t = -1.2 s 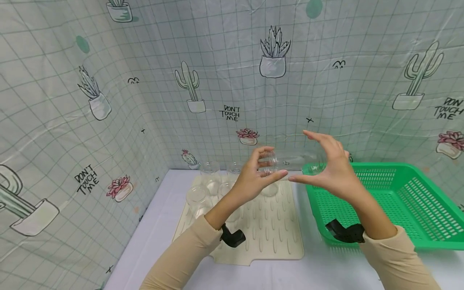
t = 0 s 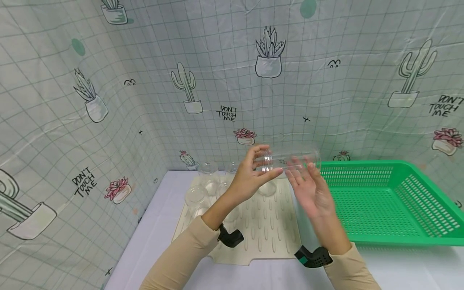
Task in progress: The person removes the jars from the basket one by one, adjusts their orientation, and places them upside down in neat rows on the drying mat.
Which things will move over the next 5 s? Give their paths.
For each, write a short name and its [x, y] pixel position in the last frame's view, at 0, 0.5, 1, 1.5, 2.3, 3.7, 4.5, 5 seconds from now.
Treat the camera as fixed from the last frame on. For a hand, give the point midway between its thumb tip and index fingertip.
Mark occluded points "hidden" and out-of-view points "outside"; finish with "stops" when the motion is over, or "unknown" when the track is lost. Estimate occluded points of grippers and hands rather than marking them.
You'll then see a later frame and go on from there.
clear plastic jar: [291, 162] [290, 162] [290, 165] [292, 165] [290, 171] [282, 180] [279, 182] [277, 183]
left hand: [275, 157] [275, 159] [273, 160] [262, 156] [218, 163] [192, 211] [197, 224] [199, 226]
right hand: [307, 158] [305, 157] [304, 157] [305, 156] [303, 158] [293, 166] [290, 168] [285, 169]

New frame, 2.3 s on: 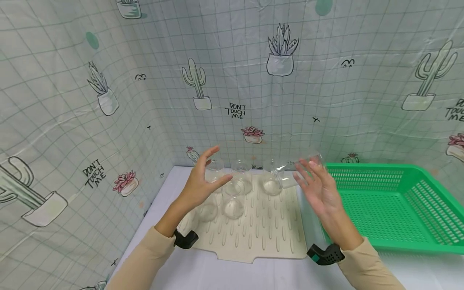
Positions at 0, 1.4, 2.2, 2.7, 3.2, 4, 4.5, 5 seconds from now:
clear plastic jar: [298, 171] [290, 180] [286, 182] [285, 183] [281, 187] [273, 197] stops
left hand: [226, 160] [198, 208] [203, 220] [204, 223] [204, 224] unknown
right hand: [312, 158] [302, 166] [298, 168] [293, 169] [286, 173] [274, 187] [273, 189] [272, 190]

